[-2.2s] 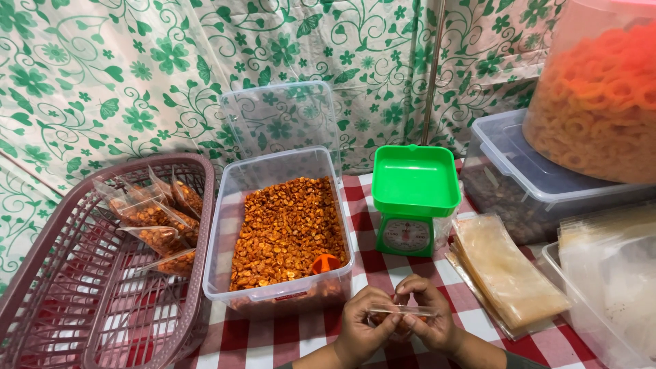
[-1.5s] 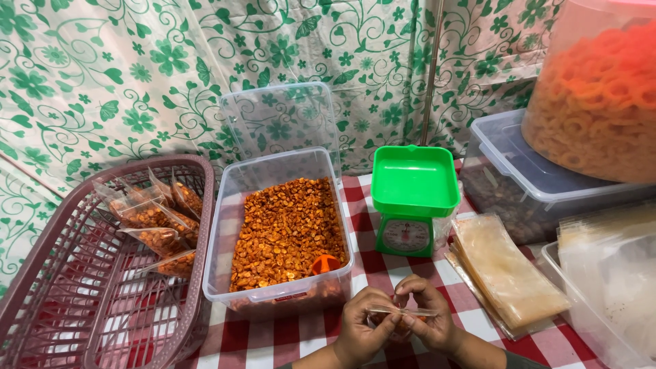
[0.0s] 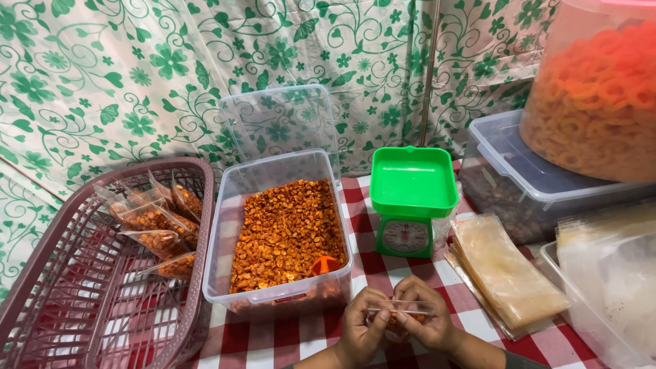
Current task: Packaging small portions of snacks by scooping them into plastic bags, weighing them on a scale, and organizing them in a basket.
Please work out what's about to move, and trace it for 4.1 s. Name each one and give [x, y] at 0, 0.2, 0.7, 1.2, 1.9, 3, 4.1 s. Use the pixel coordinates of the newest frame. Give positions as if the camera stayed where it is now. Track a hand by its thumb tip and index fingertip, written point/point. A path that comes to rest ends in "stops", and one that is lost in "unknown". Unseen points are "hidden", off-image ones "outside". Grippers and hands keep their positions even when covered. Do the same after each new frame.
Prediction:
left hand: [385, 311]/[389, 310] [384, 310]/[388, 309] [384, 311]/[389, 308] [385, 309]/[388, 309] [365, 305]/[382, 307] [363, 304]/[380, 308] [373, 304]/[383, 305]
right hand: [398, 313]/[401, 315] [397, 312]/[399, 314] [402, 311]/[397, 311] [395, 311]/[396, 310] [408, 310]/[407, 314] [414, 308]/[414, 317] [405, 305]/[413, 306]

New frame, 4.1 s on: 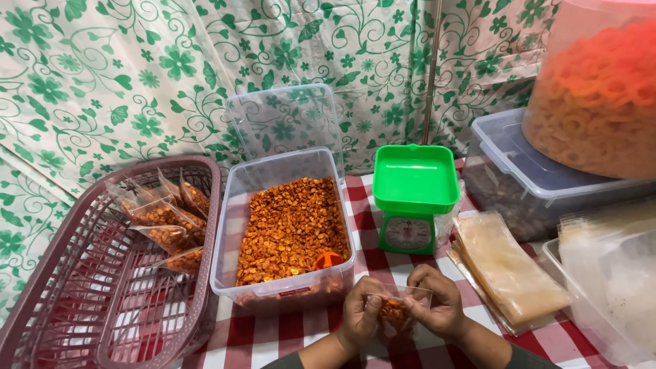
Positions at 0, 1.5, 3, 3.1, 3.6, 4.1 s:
clear bag filled with orange snacks: [395, 310] [391, 311] [390, 318] [383, 335] outside [230, 367]
left hand: [374, 298]/[385, 300] [394, 321]/[391, 302] [405, 344]/[398, 304] [398, 363]/[391, 323] outside outside
right hand: [406, 299]/[414, 301] [405, 308]/[405, 308] [410, 281]/[409, 294] [405, 300]/[408, 307] outside [253, 352]/[231, 337]

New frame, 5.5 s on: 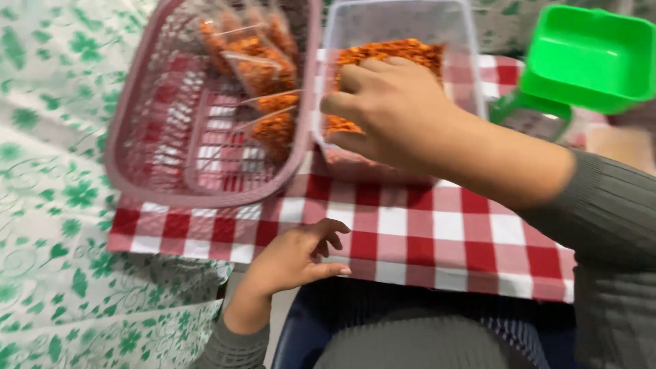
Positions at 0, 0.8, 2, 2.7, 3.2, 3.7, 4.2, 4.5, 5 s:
empty clear plastic bag: [621, 149] [621, 149] [574, 219] [473, 201] [467, 203] [464, 206] [470, 204] [472, 201] [474, 192]
left hand: [348, 272]/[343, 236] [511, 271]/[512, 244] [561, 265]/[565, 193] [512, 226]/[495, 154] [501, 236]/[487, 166] [500, 236]/[490, 169] [499, 236]/[502, 172] [512, 226]/[511, 180] [503, 209]/[505, 177]
right hand: [330, 140]/[336, 109] [617, 224]/[616, 203] [597, 222]/[612, 222] [516, 200]/[481, 197] [510, 206]/[484, 204] [494, 207]/[480, 203] [491, 217]/[492, 208] [492, 201]/[502, 198] [502, 198]/[505, 196]

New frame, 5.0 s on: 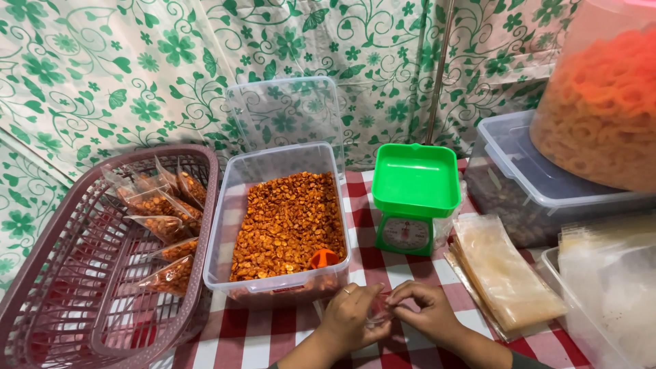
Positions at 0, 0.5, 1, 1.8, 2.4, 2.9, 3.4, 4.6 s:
empty clear plastic bag: [357, 310] [359, 322] [361, 323] [355, 320] [352, 320] [348, 334] [347, 333] [355, 327]
left hand: [390, 320]/[382, 289] [402, 343]/[398, 297] [372, 343]/[362, 307] [350, 367]/[299, 326] [321, 346]/[308, 316] [315, 338]/[313, 339] [310, 330]/[310, 334] [310, 331]/[317, 339]
right hand: [390, 307]/[391, 305] [385, 330]/[395, 335] [392, 338]/[378, 312] [408, 340]/[392, 309] [396, 344]/[382, 313] [389, 356]/[373, 326] [389, 355]/[372, 325] [395, 344]/[377, 314]

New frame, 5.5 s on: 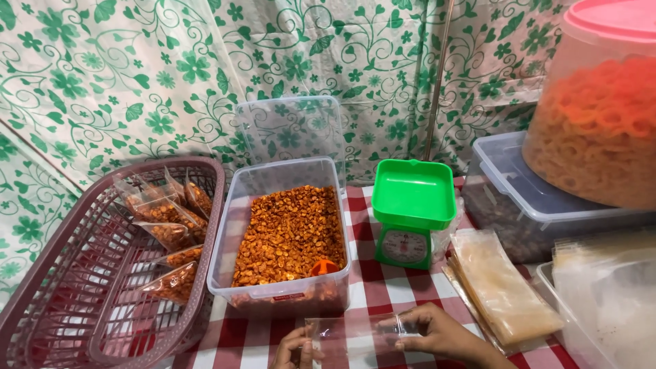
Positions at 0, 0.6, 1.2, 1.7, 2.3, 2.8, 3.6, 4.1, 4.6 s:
left hand: [306, 341]/[310, 342] [303, 344]/[305, 344] [318, 357]/[312, 339] [308, 347]/[308, 345] [316, 358]/[309, 344] [308, 347]/[306, 346] [306, 352]/[305, 344] [307, 367]/[311, 351] [306, 366]/[309, 352]

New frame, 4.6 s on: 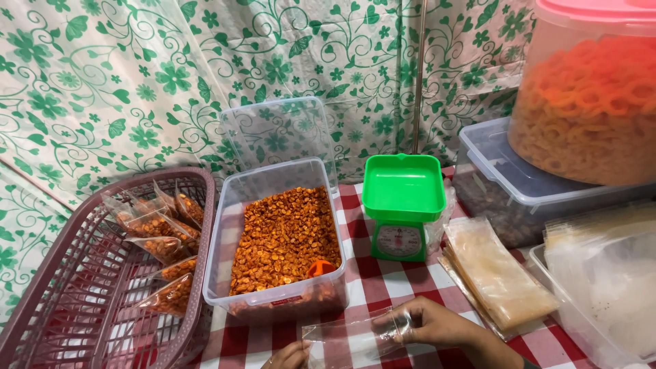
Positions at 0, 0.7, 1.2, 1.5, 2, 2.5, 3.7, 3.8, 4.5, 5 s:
left hand: [309, 365]/[311, 351] [306, 364]/[307, 352] [307, 363]/[309, 359] [306, 361]/[306, 351] [304, 350]/[304, 348] stops

